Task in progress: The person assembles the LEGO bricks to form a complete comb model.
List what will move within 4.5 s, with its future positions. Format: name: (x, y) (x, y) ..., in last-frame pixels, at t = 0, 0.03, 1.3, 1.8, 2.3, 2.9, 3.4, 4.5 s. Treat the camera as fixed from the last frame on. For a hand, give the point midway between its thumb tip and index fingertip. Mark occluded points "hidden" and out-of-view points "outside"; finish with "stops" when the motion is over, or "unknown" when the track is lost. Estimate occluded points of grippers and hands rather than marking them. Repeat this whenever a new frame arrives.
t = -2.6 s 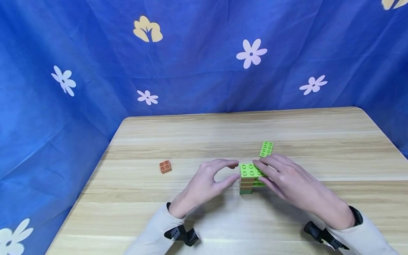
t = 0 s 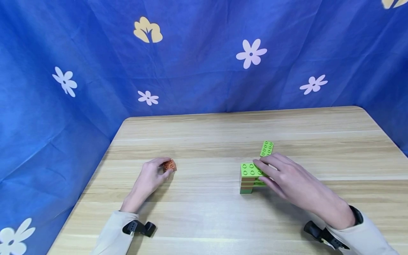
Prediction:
orange-brown square LEGO brick: (170, 166) (171, 166) (191, 159) (209, 161) (224, 163) (242, 167) (246, 166) (246, 166)
left hand: (159, 165) (160, 164) (183, 160) (201, 161) (218, 164) (235, 168) (240, 167) (231, 167)

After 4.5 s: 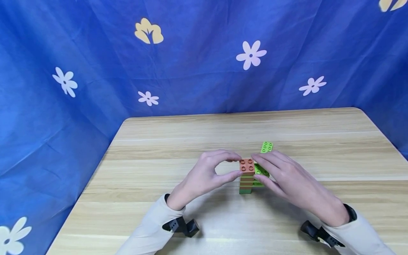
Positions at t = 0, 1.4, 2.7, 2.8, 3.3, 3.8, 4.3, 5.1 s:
right hand: (243, 166) (242, 167) (265, 151) (265, 152) (260, 151) (257, 152) (261, 156) (262, 154)

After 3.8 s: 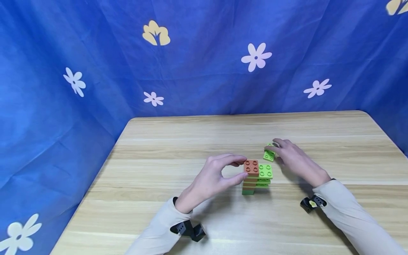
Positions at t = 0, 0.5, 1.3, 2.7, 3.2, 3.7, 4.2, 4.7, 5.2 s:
lime green flat LEGO plate: (270, 153) (273, 156) (275, 156) (270, 150) (269, 151) (268, 151) (268, 153) (265, 158) (262, 162)
right hand: (261, 154) (265, 157) (266, 155) (261, 151) (261, 151) (260, 152) (261, 155) (258, 159) (255, 162)

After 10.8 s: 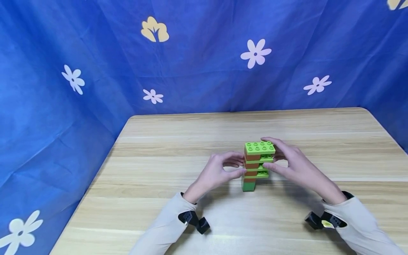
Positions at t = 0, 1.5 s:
orange-brown square LEGO brick: (252, 157) (249, 145)
lime green flat LEGO plate: (260, 148) (254, 140)

